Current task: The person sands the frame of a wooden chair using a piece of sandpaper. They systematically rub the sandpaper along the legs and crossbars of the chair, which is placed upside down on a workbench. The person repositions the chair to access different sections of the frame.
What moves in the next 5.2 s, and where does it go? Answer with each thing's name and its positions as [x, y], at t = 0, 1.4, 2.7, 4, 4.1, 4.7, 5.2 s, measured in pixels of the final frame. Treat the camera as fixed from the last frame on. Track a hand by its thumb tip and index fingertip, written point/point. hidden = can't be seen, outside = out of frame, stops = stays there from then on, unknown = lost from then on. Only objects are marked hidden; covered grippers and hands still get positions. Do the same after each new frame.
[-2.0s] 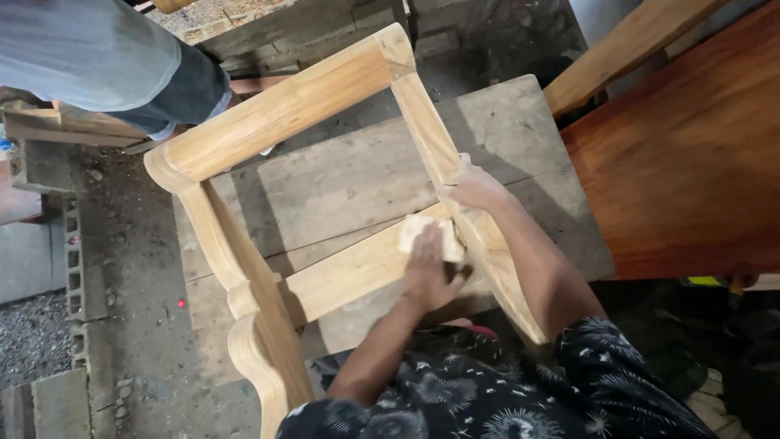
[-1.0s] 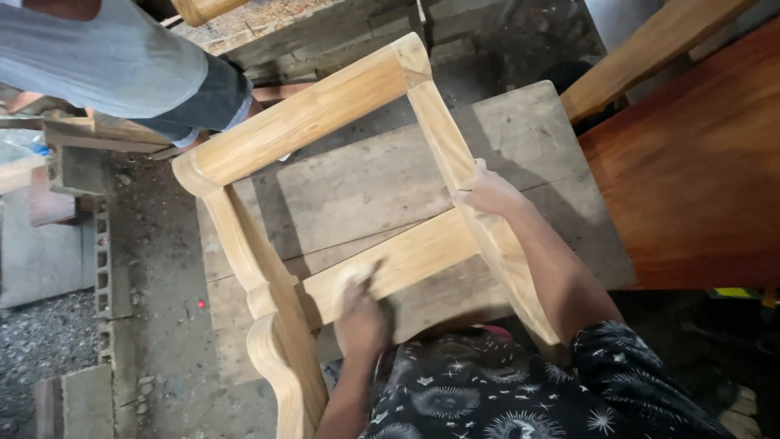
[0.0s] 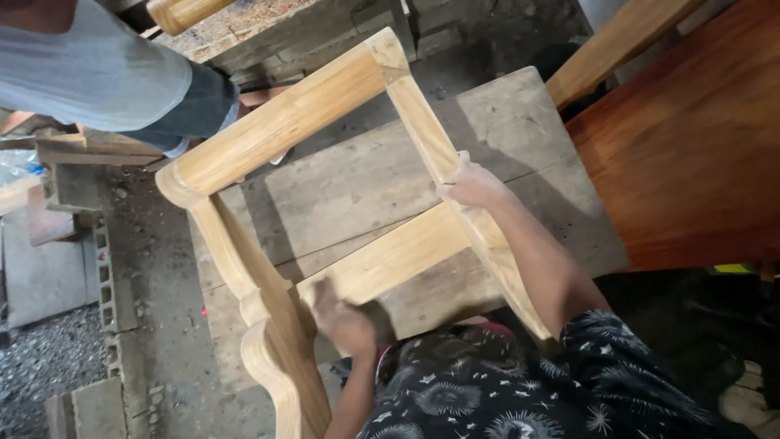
pale folded sandpaper: [319, 293] [315, 283] [327, 303] [427, 216] [406, 238] [431, 227] [315, 291]
left hand: [345, 305]/[351, 308] [331, 301]/[325, 288] [359, 311]/[350, 284] [450, 236]/[442, 221] [426, 263]/[417, 253] [444, 251]/[433, 233] [349, 299]/[333, 280]

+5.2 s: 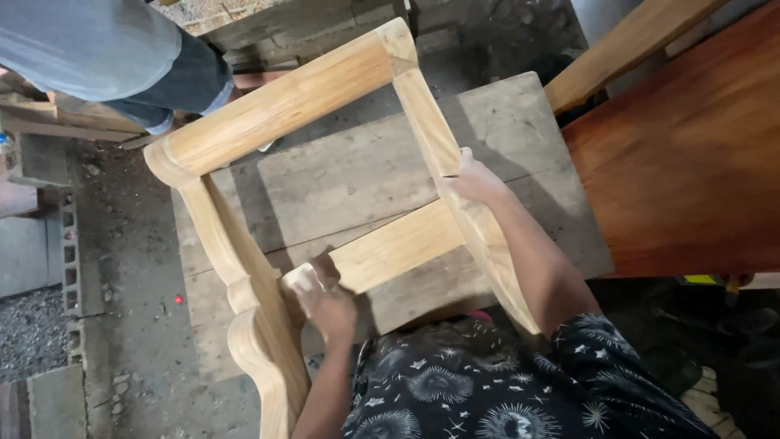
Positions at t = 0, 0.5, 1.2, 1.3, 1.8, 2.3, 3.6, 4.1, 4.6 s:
pale folded sandpaper: [306, 279] [392, 239] [425, 219] [380, 244] [418, 221] [304, 292] [428, 235] [371, 264] [320, 290]
left hand: [341, 289]/[326, 269] [411, 263]/[398, 246] [451, 250]/[437, 216] [404, 269]/[393, 239] [440, 250]/[432, 226] [326, 291]/[319, 284] [444, 260]/[443, 231] [396, 286]/[392, 257] [352, 300]/[338, 274]

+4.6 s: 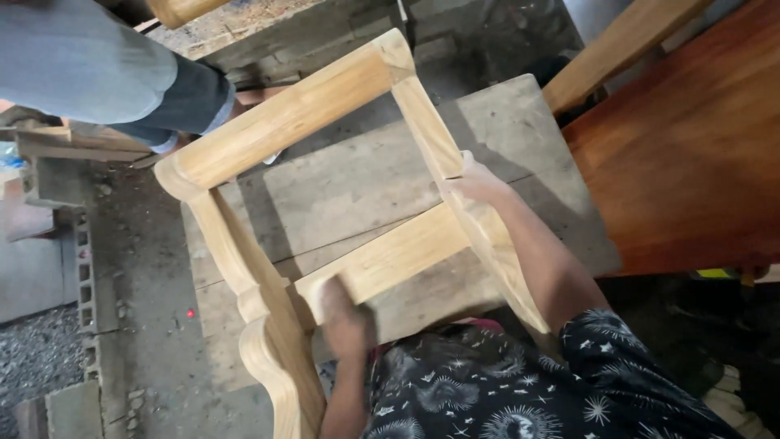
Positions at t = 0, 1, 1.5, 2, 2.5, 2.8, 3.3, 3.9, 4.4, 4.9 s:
pale folded sandpaper: [327, 296] [357, 286] [405, 255] [429, 228] [356, 281] [429, 217] [375, 257] [385, 268] [375, 287] [425, 262]
left hand: [359, 305]/[344, 280] [361, 310]/[373, 288] [400, 280]/[414, 272] [428, 255]/[439, 242] [346, 294]/[373, 286] [435, 245]/[443, 226] [384, 289]/[385, 268] [377, 286]/[398, 274] [374, 303]/[394, 283] [416, 285]/[440, 265]
right hand: [438, 187]/[458, 159] [439, 187]/[457, 161] [441, 189]/[459, 160] [441, 183]/[459, 156] [449, 186]/[459, 161] [439, 185]/[459, 157] [422, 183]/[446, 152] [438, 188]/[456, 152] [447, 180]/[458, 150] [442, 185]/[459, 154]

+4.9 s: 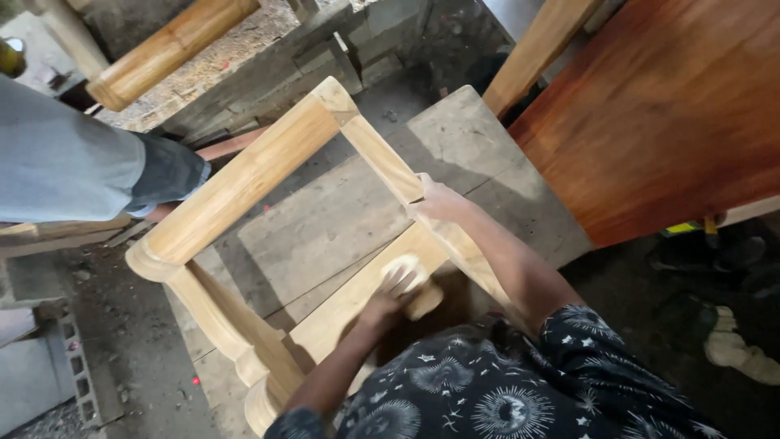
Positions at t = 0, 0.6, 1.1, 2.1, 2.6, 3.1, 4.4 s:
pale folded sandpaper: [409, 284] [406, 244] [366, 278] [406, 258] [356, 286] [377, 275] [361, 279]
left hand: [406, 309]/[424, 285] [403, 278]/[421, 254] [376, 303]/[389, 285] [433, 274]/[421, 249] [372, 305]/[361, 276] [401, 300]/[383, 266] [384, 295]/[377, 291]

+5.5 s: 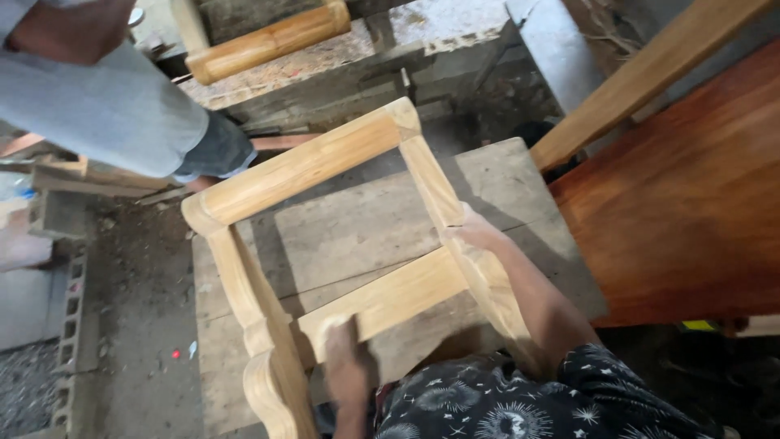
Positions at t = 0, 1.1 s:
pale folded sandpaper: [335, 333] [429, 290]
left hand: [360, 351]/[351, 318] [439, 317]/[437, 289]

